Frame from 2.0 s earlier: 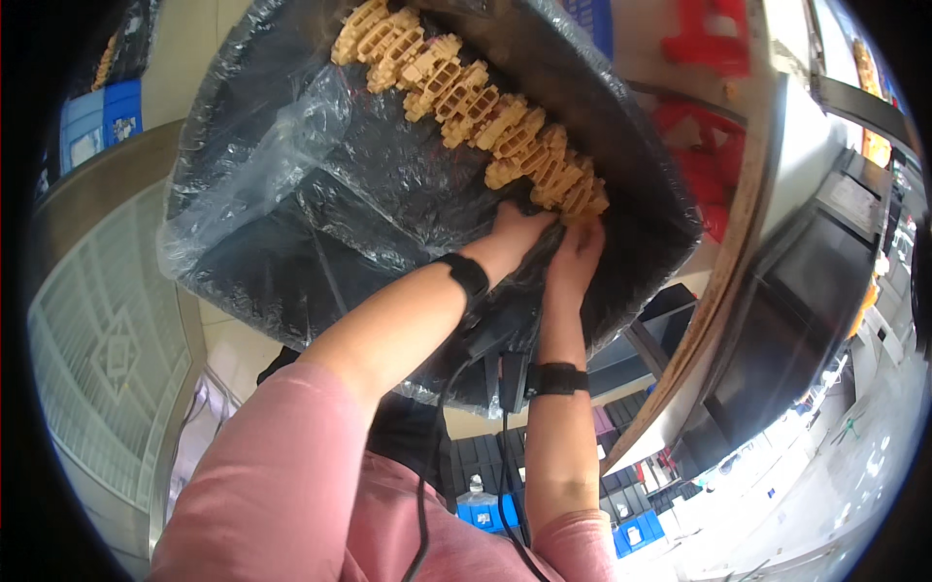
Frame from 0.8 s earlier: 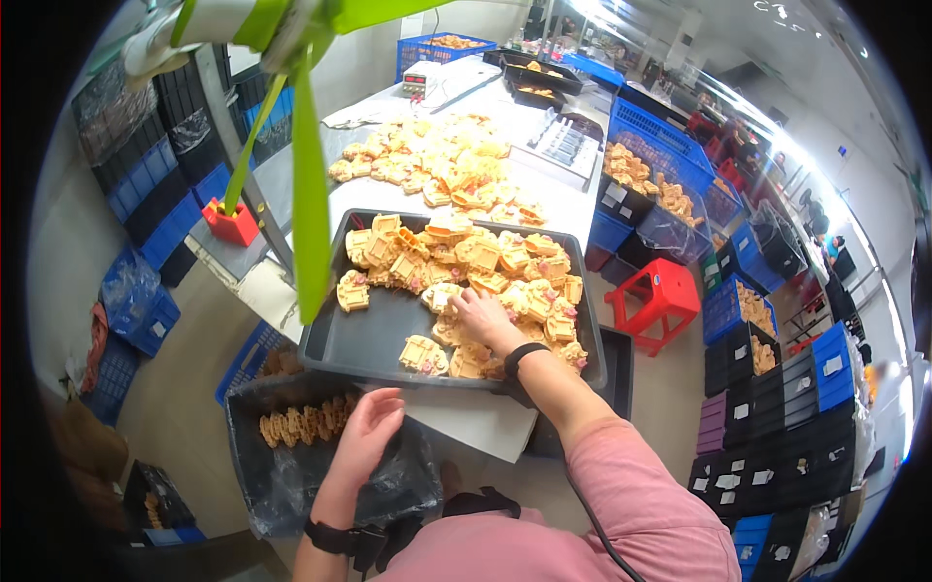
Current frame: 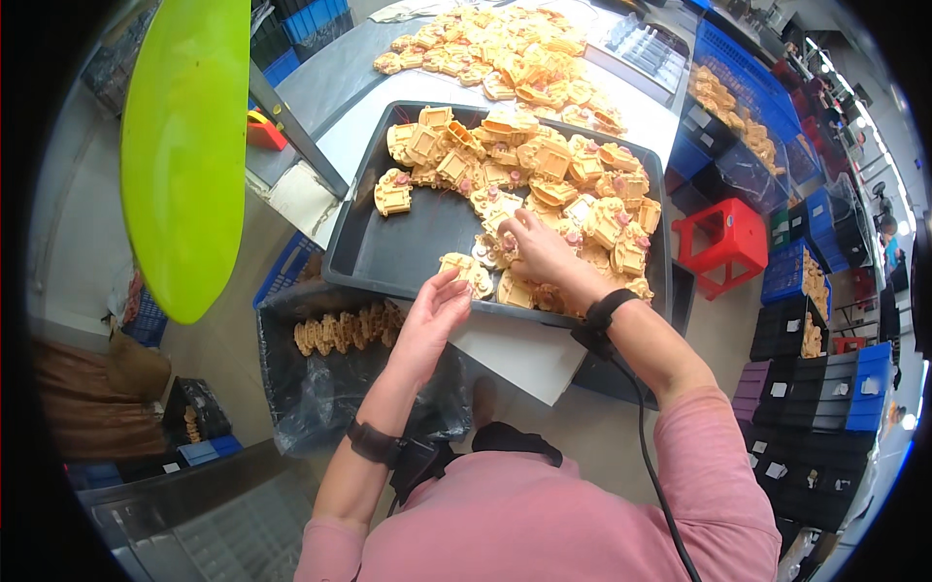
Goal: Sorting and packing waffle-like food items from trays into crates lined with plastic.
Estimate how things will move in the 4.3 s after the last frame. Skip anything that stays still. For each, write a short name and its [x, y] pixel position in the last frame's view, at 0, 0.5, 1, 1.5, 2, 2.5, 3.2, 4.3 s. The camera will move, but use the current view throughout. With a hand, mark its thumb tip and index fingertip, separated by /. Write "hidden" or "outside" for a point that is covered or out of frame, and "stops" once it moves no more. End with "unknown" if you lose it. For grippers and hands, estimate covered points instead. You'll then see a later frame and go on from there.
tan waffle-like piece: [505, 240] [442, 318] [427, 321] [400, 351] [376, 352] [414, 342] [358, 383] [298, 437]
tan waffle-like piece: [584, 164] [545, 153] [447, 292] [416, 338] [402, 338] [445, 331] [381, 375] [302, 425]
tan waffle-like piece: [465, 274] [465, 274] [465, 274] [465, 274] [465, 252] [468, 305] [414, 360] [320, 415]
left hand: [467, 296]/[457, 272] [426, 294]/[445, 285] [415, 300]/[421, 286] [369, 334]/[397, 317] [346, 332]/[382, 315] [382, 324]/[426, 301] [335, 367]/[391, 329] [293, 421]/[316, 410]
right hand: [516, 257]/[506, 230] [552, 153]/[559, 135] [447, 299]/[461, 285] [436, 288]/[429, 265] [465, 267]/[464, 224] [467, 307]/[470, 270] [494, 270]/[487, 230] [315, 397]/[345, 387]

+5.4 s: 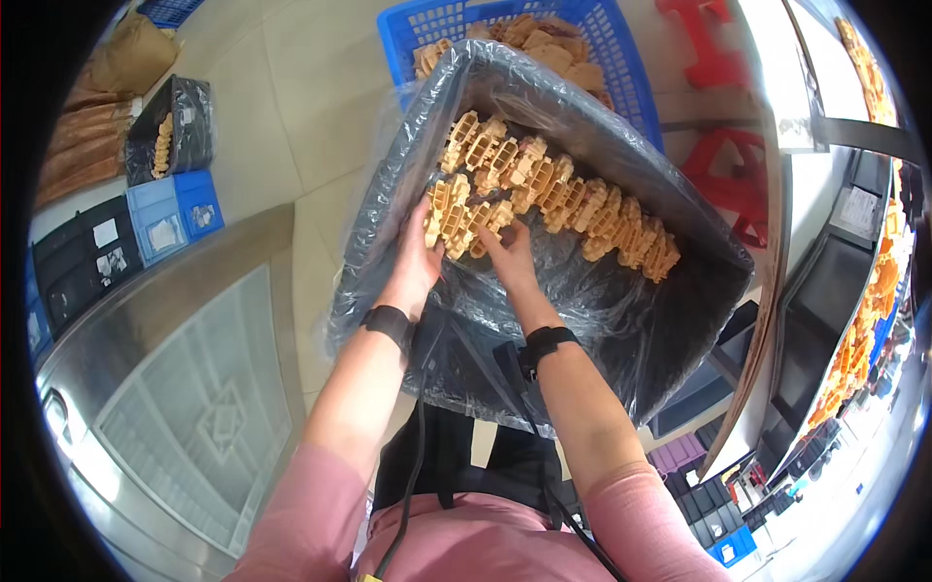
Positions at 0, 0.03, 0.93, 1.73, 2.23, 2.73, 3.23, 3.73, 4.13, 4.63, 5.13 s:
tan waffle-like piece: hidden hidden hidden hidden [818, 465] [818, 465] [792, 392] [836, 411] [805, 483] [716, 488] [736, 484]
tan waffle-like piece: hidden hidden hidden hidden hidden hidden [832, 325] [857, 410] [825, 457] [716, 443] [755, 455]
tan waffle-like piece: hidden hidden hidden hidden hidden hidden hidden [824, 420] [824, 420] [829, 411] [833, 401]
left hand: [426, 197]/[433, 201] [427, 201]/[428, 205] [438, 222]/[423, 222] [457, 248]/[452, 233] [471, 415]/[482, 331] [783, 485]/[828, 454] [772, 412]/[794, 368] [850, 402]/[846, 375] [822, 472]/[821, 441] [746, 461]/[735, 407] [753, 463]/[769, 429]
right hand: [481, 228]/[514, 221] [478, 229]/[511, 220] [466, 233]/[505, 213] [493, 238]/[525, 225] [835, 377]/[849, 354] [809, 367]/[809, 350] [820, 343]/[840, 320] [842, 435]/[854, 403] [805, 484]/[827, 445] [821, 391]/[835, 356] [825, 387]/[840, 373]

